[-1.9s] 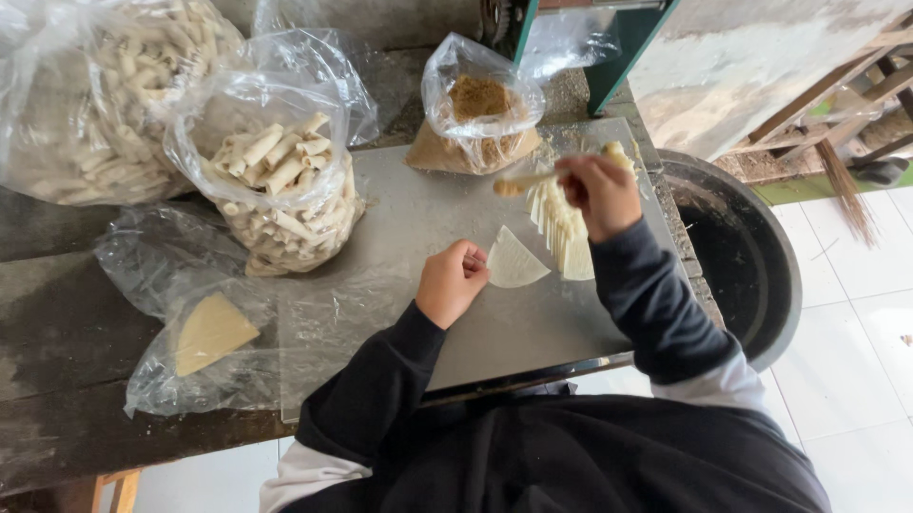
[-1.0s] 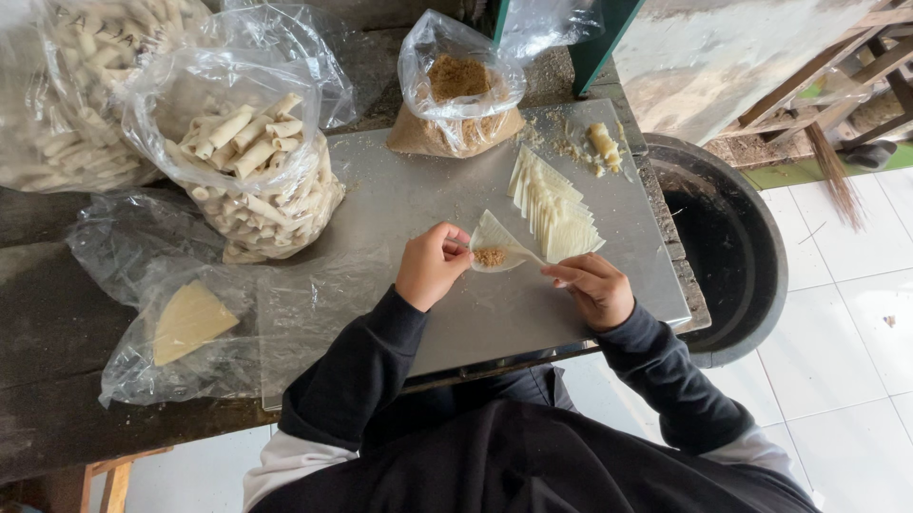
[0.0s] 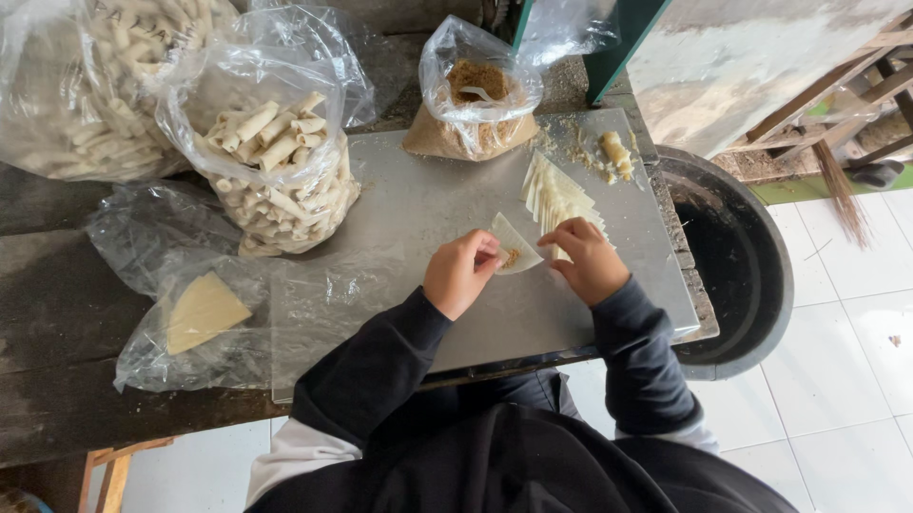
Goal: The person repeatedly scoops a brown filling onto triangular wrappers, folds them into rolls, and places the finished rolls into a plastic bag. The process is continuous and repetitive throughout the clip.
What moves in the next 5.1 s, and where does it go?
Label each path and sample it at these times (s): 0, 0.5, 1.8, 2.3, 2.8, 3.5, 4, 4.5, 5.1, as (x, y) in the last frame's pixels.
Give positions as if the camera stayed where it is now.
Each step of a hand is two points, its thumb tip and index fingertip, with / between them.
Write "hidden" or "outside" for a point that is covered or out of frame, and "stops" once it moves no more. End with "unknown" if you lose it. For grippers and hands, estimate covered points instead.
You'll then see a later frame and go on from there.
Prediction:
triangular pastry wrapper: (514, 249) (503, 243) (499, 238) (496, 239) (496, 232) (495, 226) (496, 217) hidden hidden
left hand: (498, 260)/(493, 245) (499, 258)/(497, 245) (489, 250)/(487, 254) (493, 244)/(488, 243) (489, 233)/(483, 233) (487, 223)/(477, 213) (498, 228)/(488, 211) (290, 85)/(253, 99) (462, 205)/(467, 196)
right hand: (553, 267)/(543, 242) (515, 254)/(511, 247) (505, 260)/(510, 249) (502, 243)/(508, 236) (504, 232)/(508, 227) (503, 220)/(511, 205) (545, 175)/(553, 170) (588, 225)/(592, 218) (577, 240)/(578, 236)

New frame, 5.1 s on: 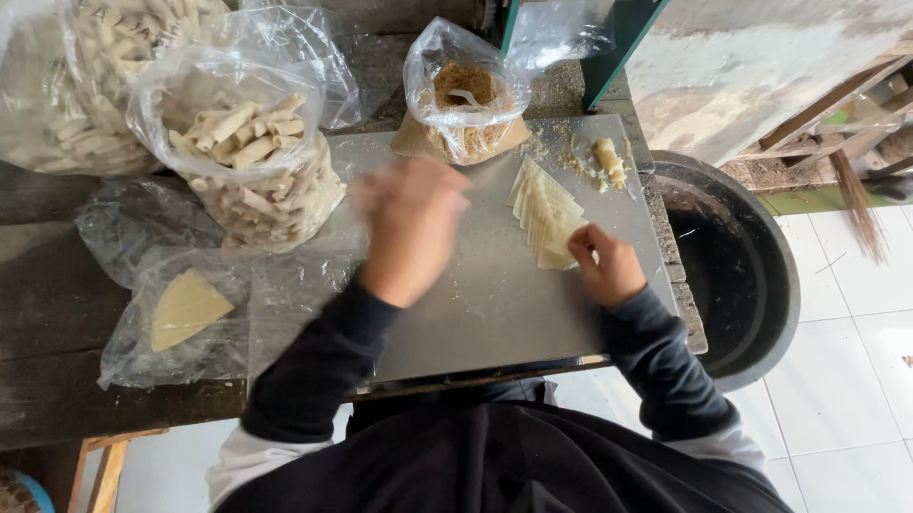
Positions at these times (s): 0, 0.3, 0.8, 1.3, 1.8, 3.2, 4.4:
small pale plastic spoon: (465, 95) (465, 95) (465, 95) (473, 95) (508, 80) (516, 261) (474, 89)
triangular pastry wrapper: (558, 248) (586, 197) (489, 246) (500, 256) (506, 261) (492, 255) (496, 255)
left hand: (452, 208)/(457, 200) (550, 280)/(551, 265) (465, 236)/(463, 237) (489, 264)/(478, 235) (493, 272)/(487, 244) (474, 262)/(468, 237) (486, 264)/(483, 261)
right hand: (573, 246)/(575, 242) (607, 181)/(609, 179) (484, 218)/(483, 208) (490, 106)/(486, 92) (537, 60)/(525, 65) (562, 288)/(546, 277) (529, 264)/(524, 257)

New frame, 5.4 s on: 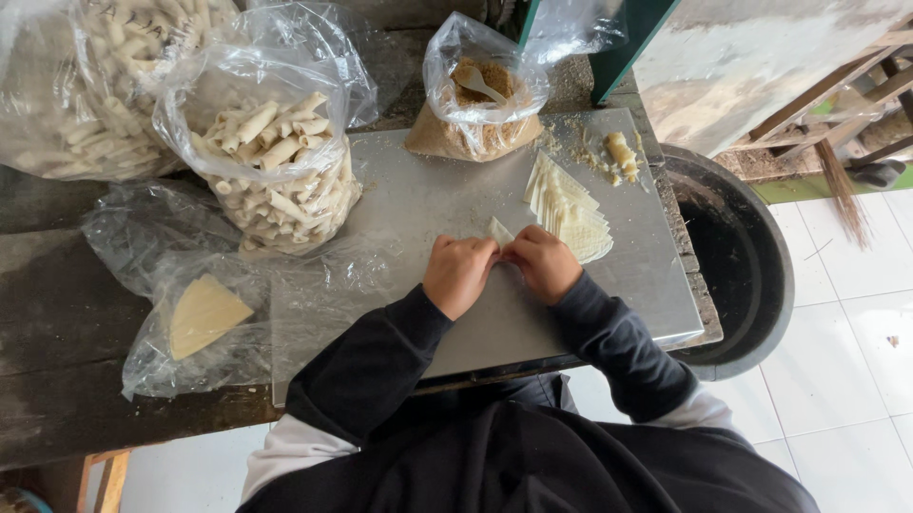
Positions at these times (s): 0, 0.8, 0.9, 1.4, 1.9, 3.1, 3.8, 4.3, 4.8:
triangular pastry wrapper: hidden hidden hidden hidden hidden (566, 231) (566, 231) (560, 229) (591, 179)
left hand: (497, 255)/(492, 255) (492, 247)/(484, 245) (493, 244)/(487, 242) (489, 234)/(482, 233) (483, 227)/(476, 225) (220, 83)/(201, 90) (535, 246)/(540, 244) (536, 248)/(540, 246) (538, 260)/(549, 252)
right hand: (508, 258)/(504, 250) (505, 246)/(509, 238) (507, 244)/(509, 236) (504, 235)/(506, 227) (501, 225)/(504, 220) (572, 246)/(574, 228) (555, 257)/(555, 246) (553, 261)/(557, 244) (600, 166)/(604, 162)

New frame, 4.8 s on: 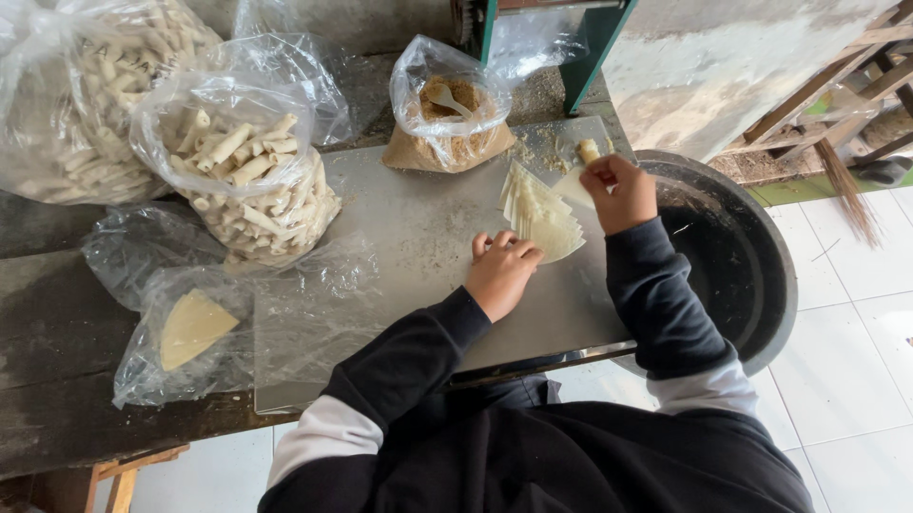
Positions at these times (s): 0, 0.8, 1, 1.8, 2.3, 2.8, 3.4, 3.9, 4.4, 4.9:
small pale plastic spoon: (451, 101) (461, 106) (460, 107) (456, 100) (493, 93) (513, 235) (507, 266) (493, 119) (458, 105) (458, 105)
triangular pastry wrapper: (575, 187) (494, 254) stops
left hand: (528, 269)/(538, 260) (480, 259)/(466, 235) (482, 269)/(469, 236) (478, 262)/(467, 236) (470, 262)/(465, 240) (467, 261)/(462, 239) (465, 259)/(459, 239) (462, 256)/(464, 235) (485, 257)/(481, 253) (487, 258)/(482, 257)
right hand: (584, 174)/(588, 170) (478, 117)/(492, 105) (476, 121)/(489, 109) (461, 81)/(464, 82) (534, 74)/(523, 80) (547, 224)/(539, 224) (540, 295)/(523, 279) (520, 150)/(513, 134) (522, 238)/(523, 228) (518, 262)/(522, 256)

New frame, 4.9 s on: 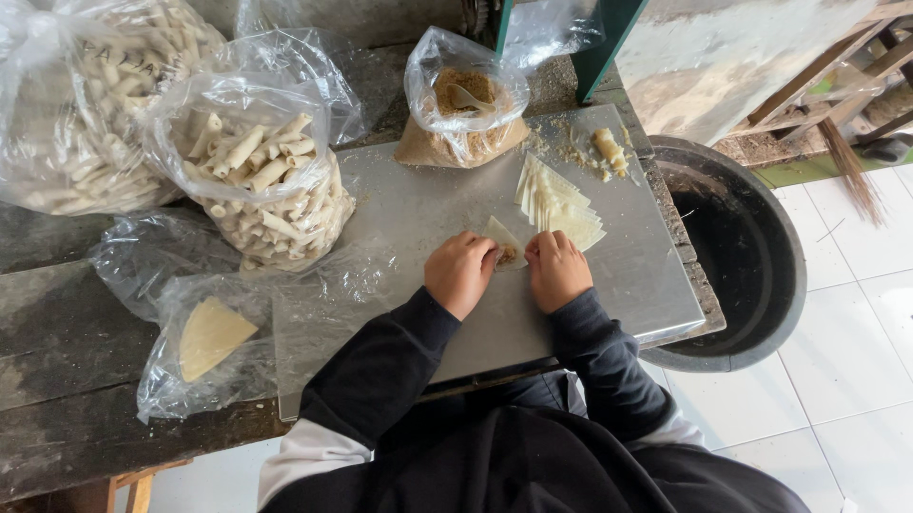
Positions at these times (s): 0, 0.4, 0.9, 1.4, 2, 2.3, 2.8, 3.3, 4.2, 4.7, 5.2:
triangular pastry wrapper: (504, 245) (500, 242) (501, 245) (499, 245) (496, 237) (495, 244) (492, 226) (488, 215) hidden hidden hidden
triangular pastry wrapper: hidden hidden hidden hidden hidden hidden hidden hidden (559, 231) (559, 231) (574, 190)
left hand: (498, 252)/(493, 251) (497, 250)/(494, 251) (495, 261)/(495, 254) (494, 242)/(488, 237) (491, 236)/(481, 238) (492, 239)/(485, 241) (485, 225)/(484, 227) (479, 208)/(472, 203) (251, 108)/(234, 138) (519, 253)/(525, 245) (543, 264)/(549, 253)
right hand: (528, 255)/(533, 249) (511, 253)/(510, 245) (509, 274)/(503, 250) (500, 241)/(508, 234) (499, 234)/(510, 230) (503, 243)/(505, 232) (499, 223)/(503, 219) (490, 204)/(496, 199) (577, 217)/(579, 212) (555, 245)/(554, 237) (581, 170)/(579, 168)

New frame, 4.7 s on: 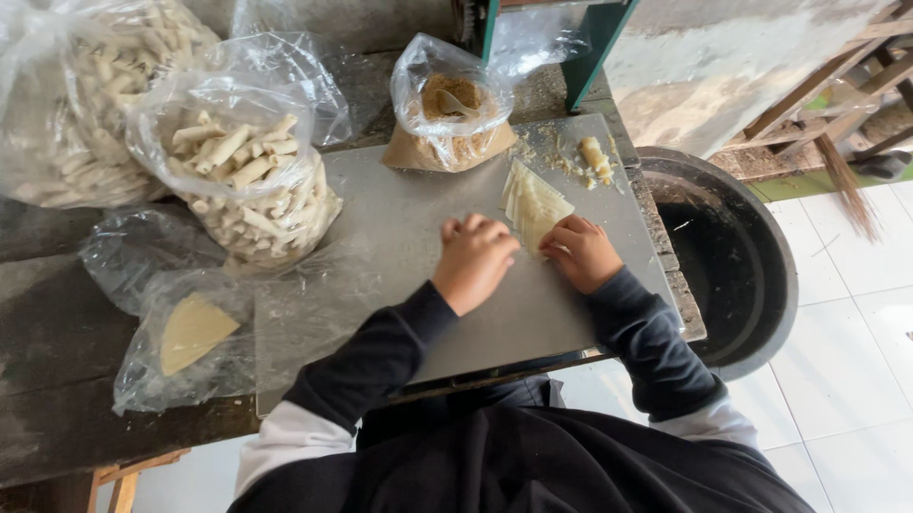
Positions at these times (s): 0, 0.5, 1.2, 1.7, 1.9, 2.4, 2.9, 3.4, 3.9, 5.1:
small pale plastic spoon: (455, 104) (455, 104) (468, 108) (453, 98) (466, 94) (502, 102) (517, 237) (513, 255) (512, 142) (467, 111)
triangular pastry wrapper: (545, 235) (566, 197) (494, 246) (496, 246) (495, 246) (495, 247) (493, 250) (490, 250) (493, 249) (485, 244)
left hand: (509, 259)/(515, 251) (534, 271)/(539, 259) (485, 249)/(476, 235) (483, 253)/(479, 242) (481, 251)/(478, 242) (480, 251)/(474, 241) (469, 253)/(467, 240) (468, 253)/(464, 237) (472, 253)/(474, 236) (481, 252)/(476, 236)
right hand: (546, 252)/(545, 244) (574, 178)/(573, 177) (492, 123)/(502, 102) (454, 88)/(452, 80) (478, 72)/(469, 73) (546, 85)/(531, 88) (551, 233)/(539, 232) (551, 278)/(536, 269) (547, 172)/(535, 164) (498, 260)/(498, 248)

